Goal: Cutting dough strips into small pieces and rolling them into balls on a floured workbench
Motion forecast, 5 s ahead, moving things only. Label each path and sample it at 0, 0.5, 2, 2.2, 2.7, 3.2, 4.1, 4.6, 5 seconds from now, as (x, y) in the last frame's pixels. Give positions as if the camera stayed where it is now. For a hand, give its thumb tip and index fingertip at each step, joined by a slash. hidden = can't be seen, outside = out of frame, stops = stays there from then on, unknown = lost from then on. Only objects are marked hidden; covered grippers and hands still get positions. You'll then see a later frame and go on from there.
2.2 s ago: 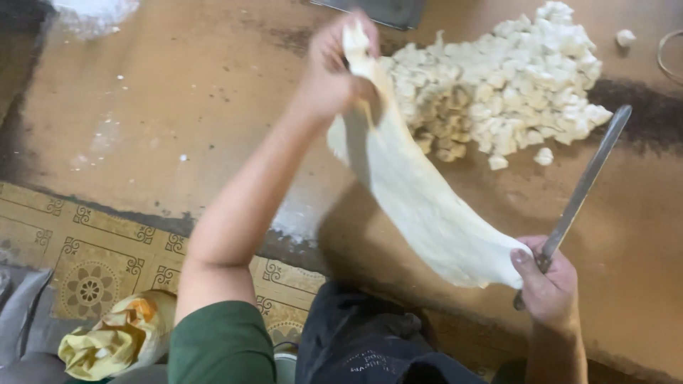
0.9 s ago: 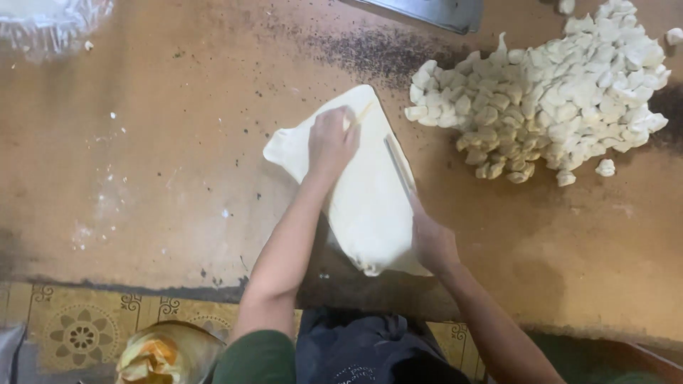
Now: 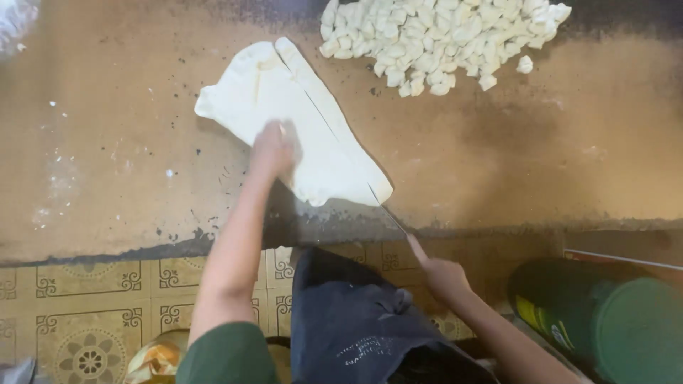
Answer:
long kitchen knife: (397, 222) (294, 84) (233, 49) (237, 59) (368, 225) (250, 97) (367, 246) (215, 88) (237, 116)
flat dough sheet: (304, 126) (283, 117) (275, 128) (273, 135) (296, 130) (278, 114) (294, 126) (286, 115) (298, 119)
left hand: (288, 140)/(279, 130) (288, 170)/(288, 159) (292, 185)/(290, 171) (290, 178)/(289, 172) (295, 183)/(295, 182) (245, 158)/(241, 154) (306, 188)/(304, 192) (222, 152)/(215, 151) (218, 102)/(214, 97)
right hand: (432, 271)/(413, 242) (322, 131)/(307, 101) (263, 93)/(247, 64) (266, 95)/(250, 68) (404, 271)/(379, 237) (281, 133)/(263, 109) (401, 290)/(382, 250) (248, 123)/(228, 99) (279, 162)/(260, 134)

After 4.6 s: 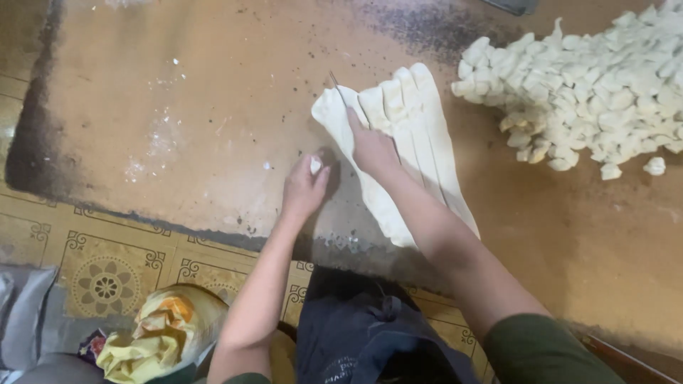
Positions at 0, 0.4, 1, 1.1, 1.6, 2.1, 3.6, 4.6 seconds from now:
long kitchen knife: (344, 101) (363, 142) (426, 239) (396, 198) (324, 85) (486, 214) (536, 195) (536, 195)
short dough strip: hidden hidden hidden hidden hidden (337, 122) (569, 252) (659, 281)
left hand: (332, 170)/(325, 166) (338, 113)/(333, 106) (372, 206)/(364, 194) (344, 178)/(337, 170) (320, 109)/(314, 101) (327, 119)/(318, 99) (599, 174)/(611, 171) (631, 274)/(641, 272)
right hand: (363, 145)/(350, 115) (386, 198)/(375, 162) (436, 293)/(431, 255) (408, 243)/(399, 210) (347, 140)/(343, 123) (464, 260)/(475, 238) (557, 310)/(552, 311) outside

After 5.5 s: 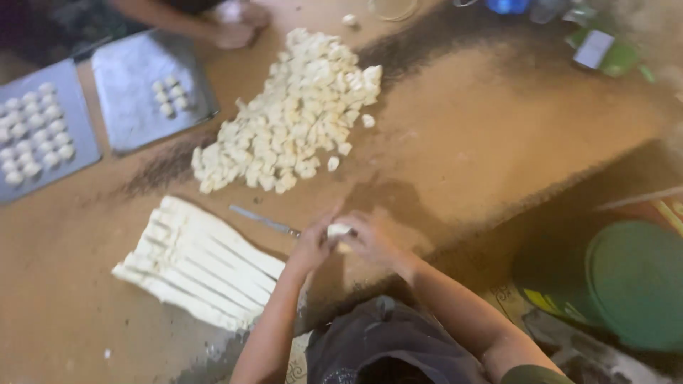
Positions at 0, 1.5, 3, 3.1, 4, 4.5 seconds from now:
short dough strip: (339, 234) (314, 242) (329, 219) (336, 214) (310, 219) hidden
left hand: (340, 246)/(339, 213) (323, 253)/(309, 226) (334, 224)/(335, 221) (337, 226)/(334, 237) (318, 222)/(323, 220) (161, 263)/(158, 265)
right hand: (334, 242)/(331, 233) (332, 170)/(337, 152) (329, 225)/(323, 212) (330, 215)/(335, 207) (325, 208)/(329, 187) (327, 240)/(328, 234)

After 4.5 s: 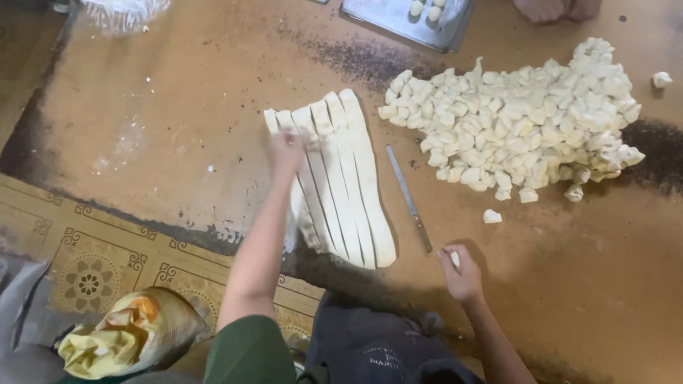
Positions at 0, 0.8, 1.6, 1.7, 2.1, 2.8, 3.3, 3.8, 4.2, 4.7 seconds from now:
long dough strip: (298, 192) (449, 301) (474, 303) (491, 311) (468, 305) (464, 280) (442, 274) (447, 265) (447, 272) (449, 281)
left hand: (305, 140)/(300, 137) (436, 318)/(428, 292) (421, 274)/(431, 263) (450, 302)/(484, 279) (497, 324)/(515, 284) (513, 325)/(509, 322) (482, 282)/(485, 274) (485, 283)/(504, 270) (488, 298)/(498, 288) (500, 314)/(494, 309)
right hand: (439, 255)/(444, 250) (479, 289)/(483, 287) (526, 315)/(545, 319) (525, 322)/(545, 330) (526, 331)/(531, 338) (514, 286)/(517, 286) (495, 286)/(502, 277) (490, 292)/(495, 278) (497, 284)/(519, 269) (505, 277)/(516, 275)

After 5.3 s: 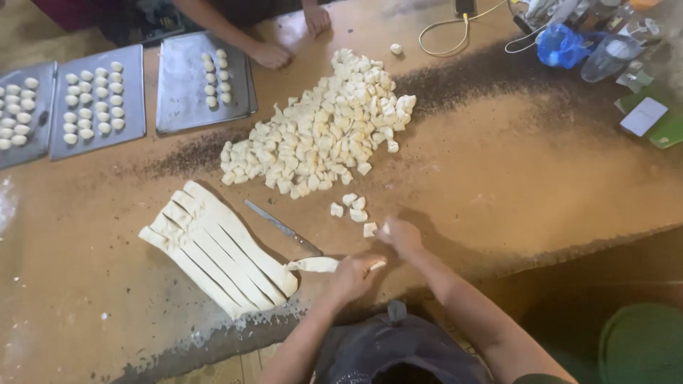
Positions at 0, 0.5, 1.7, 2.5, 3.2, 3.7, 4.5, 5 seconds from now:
long dough strip: (328, 265) (317, 265) (362, 231) (363, 252) (348, 252) (364, 256) hidden hidden
left hand: (376, 265)/(383, 259) (360, 253)/(358, 255) (363, 242)/(362, 245) (375, 256)/(363, 263) (360, 255)/(362, 229) (368, 257)/(372, 253) (341, 251)/(351, 212) (358, 249)/(359, 242)
right hand: (366, 235)/(378, 228) (351, 239)/(361, 232) (353, 237)/(362, 227) (366, 232)/(379, 217) (354, 244)/(359, 213) (360, 229)/(371, 218) (346, 240)/(348, 219) (368, 223)/(370, 216)

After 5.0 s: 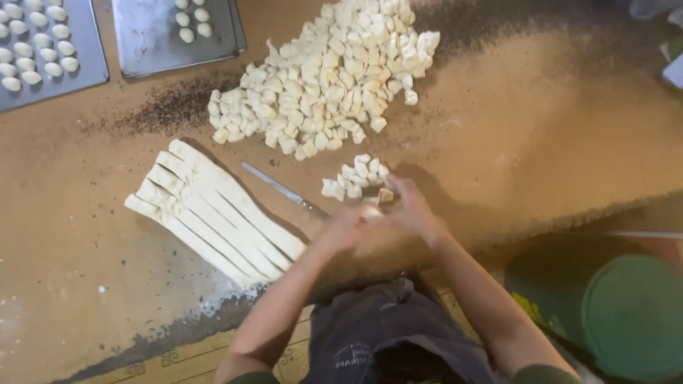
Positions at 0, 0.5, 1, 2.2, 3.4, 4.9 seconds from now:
long kitchen knife: (285, 191) (285, 191) (285, 191) (457, 166) (542, 144) (542, 144)
long thick dough strip: hidden hidden hidden (274, 208) (328, 251) (336, 221)
handful of small dough pieces: (357, 179) (371, 135) outside stops
left hand: (382, 225)/(382, 216) (382, 140)/(378, 107) (344, 169)/(336, 167) (323, 189)/(317, 184) (427, 235)/(423, 233) (399, 224)/(395, 222)
right hand: (389, 194)/(391, 185) (379, 146)/(375, 103) (381, 105)/(392, 78) (472, 204)/(481, 206) (429, 255)/(430, 255) (393, 203)/(401, 198)

